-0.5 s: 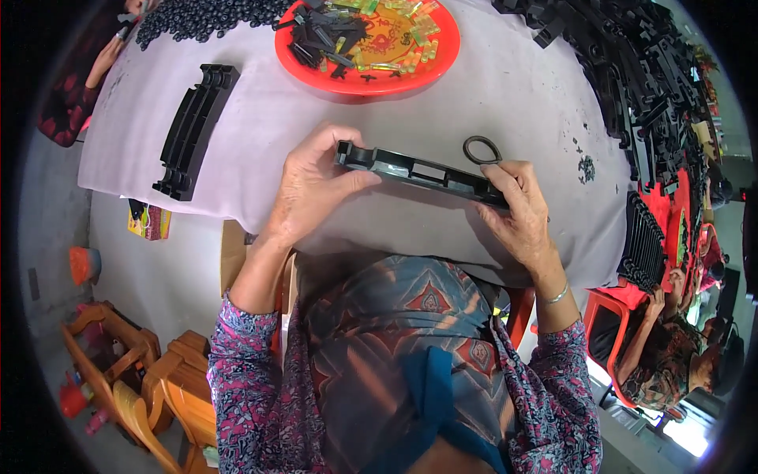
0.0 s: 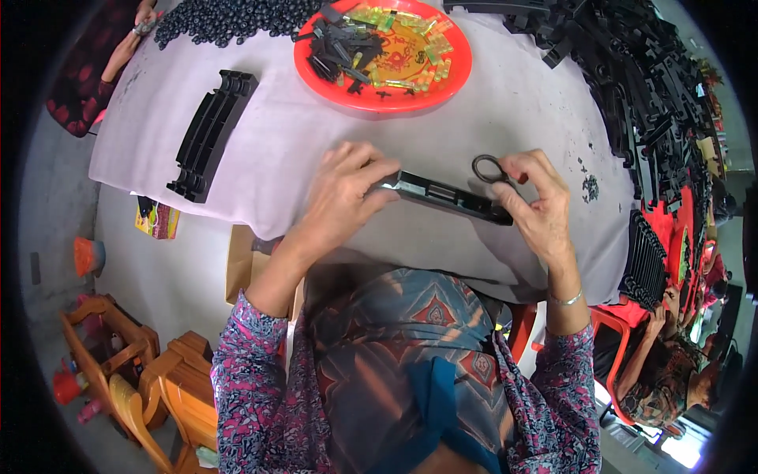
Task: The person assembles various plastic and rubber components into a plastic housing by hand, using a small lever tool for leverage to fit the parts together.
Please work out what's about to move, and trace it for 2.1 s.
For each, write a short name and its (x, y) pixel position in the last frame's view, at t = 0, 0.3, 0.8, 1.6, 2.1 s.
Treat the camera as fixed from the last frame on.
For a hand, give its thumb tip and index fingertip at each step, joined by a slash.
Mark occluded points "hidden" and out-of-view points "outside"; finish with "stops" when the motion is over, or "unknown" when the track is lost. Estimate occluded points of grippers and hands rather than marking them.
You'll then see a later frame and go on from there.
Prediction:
small yellow-green level vial: hidden hidden (398, 75) (443, 197) (438, 191)
left hand: (390, 196)/(393, 167) (388, 197)/(393, 169) (391, 196)/(394, 169) (412, 187)/(422, 161) (425, 192)/(445, 172)
right hand: (499, 188)/(504, 164) (446, 97)/(444, 85) (414, 80)/(414, 73) (463, 208)/(457, 197) (460, 200)/(449, 188)

